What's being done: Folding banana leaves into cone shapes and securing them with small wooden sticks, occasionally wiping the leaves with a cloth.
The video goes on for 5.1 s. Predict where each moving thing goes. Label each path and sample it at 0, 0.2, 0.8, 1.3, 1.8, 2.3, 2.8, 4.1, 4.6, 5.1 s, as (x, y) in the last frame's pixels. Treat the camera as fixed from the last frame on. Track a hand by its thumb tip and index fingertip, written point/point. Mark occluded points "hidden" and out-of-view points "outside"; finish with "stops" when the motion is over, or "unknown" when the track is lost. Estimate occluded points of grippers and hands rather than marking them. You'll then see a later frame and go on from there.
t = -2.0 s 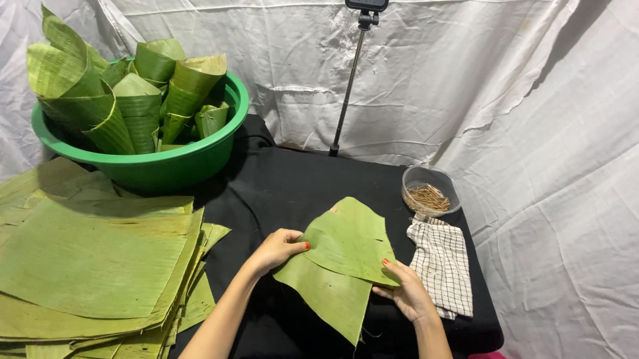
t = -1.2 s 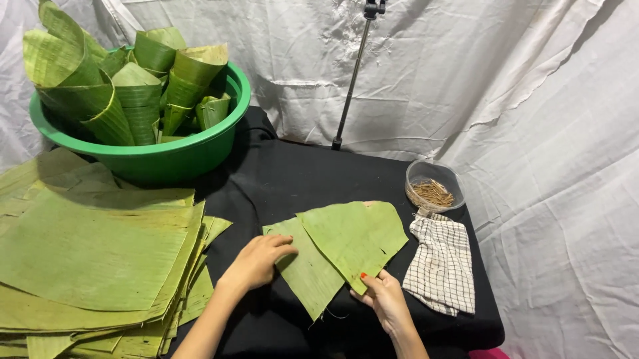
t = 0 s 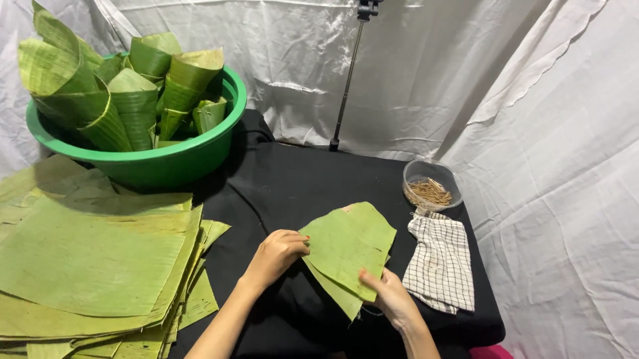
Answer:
layered banana leaf pieces: (347, 251) (349, 253) (353, 250) (348, 252) (351, 243) (347, 246) (345, 241) (320, 251) (323, 247) (346, 241)
left hand: (307, 252)/(305, 254) (301, 257)/(304, 252) (304, 256)/(311, 251) (298, 262)/(309, 238) (310, 251)/(313, 252) (304, 253)/(309, 250) (306, 251)/(310, 249) (300, 251)/(302, 247) (319, 248)/(314, 246) (338, 257)/(337, 230)
right hand: (356, 272)/(363, 268) (371, 271)/(375, 255) (393, 258)/(387, 261) (385, 268)/(385, 259) (374, 272)/(375, 249) (395, 243)/(381, 242) (362, 269)/(373, 240) (346, 287)/(339, 271) (351, 279)/(345, 270) (361, 275)/(361, 246)

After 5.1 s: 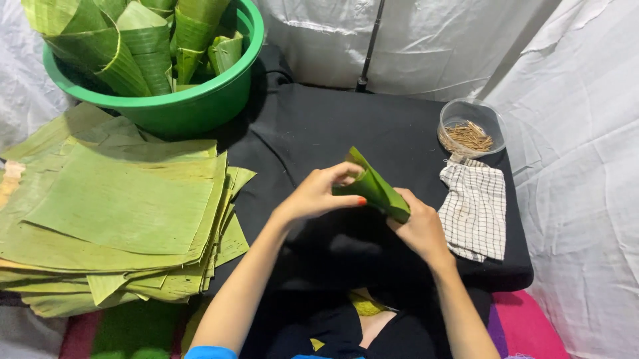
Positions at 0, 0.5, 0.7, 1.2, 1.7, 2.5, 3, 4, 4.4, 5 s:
left hand: (366, 203)/(365, 175) (369, 198)/(372, 189) (353, 202)/(352, 189) (355, 212)/(367, 190) (360, 207)/(371, 181) (356, 187)/(360, 179) (354, 195)/(352, 179) (366, 191)/(368, 185) (364, 191)/(365, 185) (369, 198)/(367, 188)
right hand: (387, 220)/(389, 192) (382, 220)/(402, 189) (383, 232)/(395, 195) (387, 232)/(395, 198) (387, 230)/(396, 201) (384, 246)/(385, 232) (381, 245)/(385, 238) (381, 225)/(387, 196) (392, 221)/(384, 192) (393, 218)/(375, 203)

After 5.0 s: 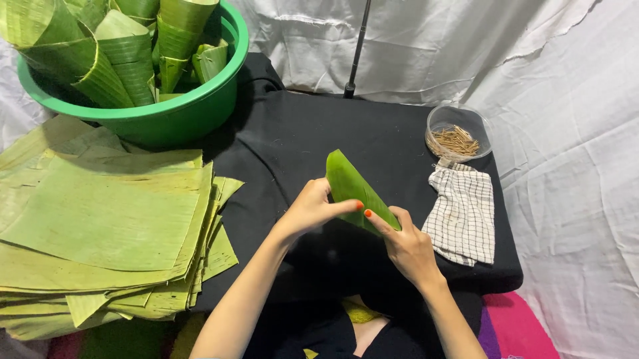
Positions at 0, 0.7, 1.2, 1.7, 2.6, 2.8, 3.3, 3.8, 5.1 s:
layered banana leaf pieces: (357, 192) (353, 196) (364, 181) (437, 139) (439, 157) (439, 157) (431, 158) (327, 189) (334, 208)
small wooden stick: hidden hidden hidden hidden hidden hidden (474, 132) (358, 196) (362, 219)
left hand: (363, 208)/(361, 198) (362, 212)/(353, 195) (368, 184)/(359, 171) (437, 141)/(429, 132) (435, 158)/(435, 148) (435, 160)/(435, 149) (426, 161)/(424, 150) (337, 199)/(330, 184) (347, 217)/(334, 203)
right hand: (388, 227)/(369, 212) (366, 235)/(371, 209) (413, 212)/(409, 198) (489, 161)/(479, 155) (453, 146)/(452, 146) (461, 139)/(455, 135) (475, 138)/(477, 127) (361, 201)/(366, 203) (370, 219)/(369, 221)

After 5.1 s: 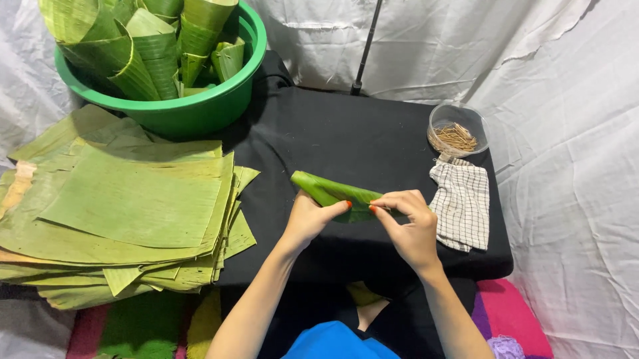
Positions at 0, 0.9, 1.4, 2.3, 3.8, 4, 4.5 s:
layered banana leaf pieces: (341, 195) (351, 195) (352, 195) (357, 195) (362, 186) (361, 180) (362, 177)
small wooden stick: (367, 204) (379, 201) (376, 202) (368, 206) (369, 185) (365, 181) (361, 184)
left hand: (353, 204)/(340, 191) (365, 205)/(358, 193) (365, 208)/(361, 193) (367, 203)/(361, 189) (337, 193)/(335, 190) (340, 191)/(337, 185) (342, 194)/(340, 180)
right hand: (374, 205)/(373, 206) (383, 200)/(379, 198) (381, 204)/(378, 201) (385, 203)/(383, 200) (395, 220)/(396, 189) (410, 214)/(412, 194) (419, 203)/(424, 190)

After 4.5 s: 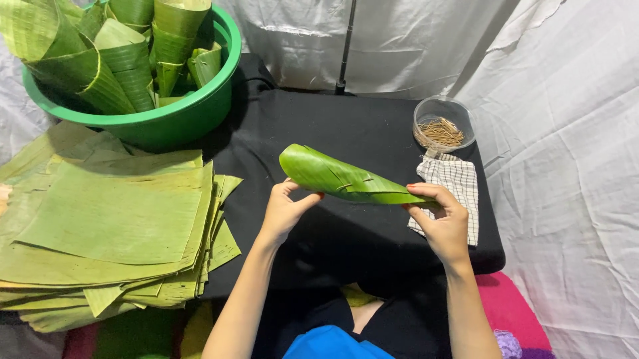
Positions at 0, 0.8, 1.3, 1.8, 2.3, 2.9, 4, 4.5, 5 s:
layered banana leaf pieces: (345, 178) (381, 192) (422, 161) (417, 165) (415, 168) (417, 169) (347, 264) (347, 266) (355, 268)
small wooden stick: (344, 186) hidden hidden hidden hidden (418, 172) (349, 265) (352, 269) (358, 270)
small wooden stick: hidden hidden hidden hidden hidden (469, 121) (382, 222) (390, 222) (387, 214)
left hand: (326, 197)/(323, 183) (425, 194)/(423, 179) (453, 151)/(446, 158) (447, 147)/(440, 156) (441, 151)/(440, 159) (448, 151)/(447, 154) (379, 237)/(381, 222) (379, 249)/(382, 226) (371, 235)/(382, 211)
right hand: (404, 202)/(408, 189) (429, 189)/(430, 181) (465, 145)/(460, 138) (448, 131)/(446, 131) (443, 135)/(443, 134) (466, 125)/(473, 117) (380, 227)/(387, 226) (390, 218)/(387, 213) (392, 209)/(385, 213)

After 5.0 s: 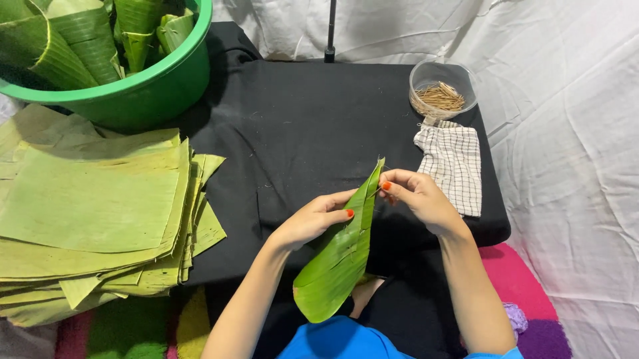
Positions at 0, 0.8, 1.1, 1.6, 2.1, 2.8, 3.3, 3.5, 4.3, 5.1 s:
layered banana leaf pieces: (341, 249) (344, 239) (343, 239) (345, 235) (354, 227) (333, 188) (349, 169) (363, 164) (361, 154) (361, 155)
small wooden stick: (345, 251) (349, 243) (349, 242) (350, 241) (360, 235) (339, 195) (362, 163) (368, 159) hidden hidden
small wooden stick: (376, 189) (372, 188) (370, 189) (369, 188) (354, 179) (317, 188) (343, 175) (353, 177) hidden hidden
left hand: (357, 213)/(370, 185) (360, 203)/(368, 178) (360, 202)/(367, 177) (360, 198)/(367, 172) (360, 200)/(358, 160) (323, 151)/(313, 148) (303, 151)/(310, 151) (309, 170)/(315, 164) (312, 179)/(311, 156) (317, 183)/(317, 157)
right hand: (381, 183)/(374, 188) (375, 183)/(368, 187) (373, 182)/(368, 186) (371, 180)/(368, 183) (360, 178)/(362, 162) (335, 215)/(337, 178) (391, 172)/(395, 154) (388, 164)/(397, 145) (422, 146)/(387, 140) (377, 166)/(379, 151)

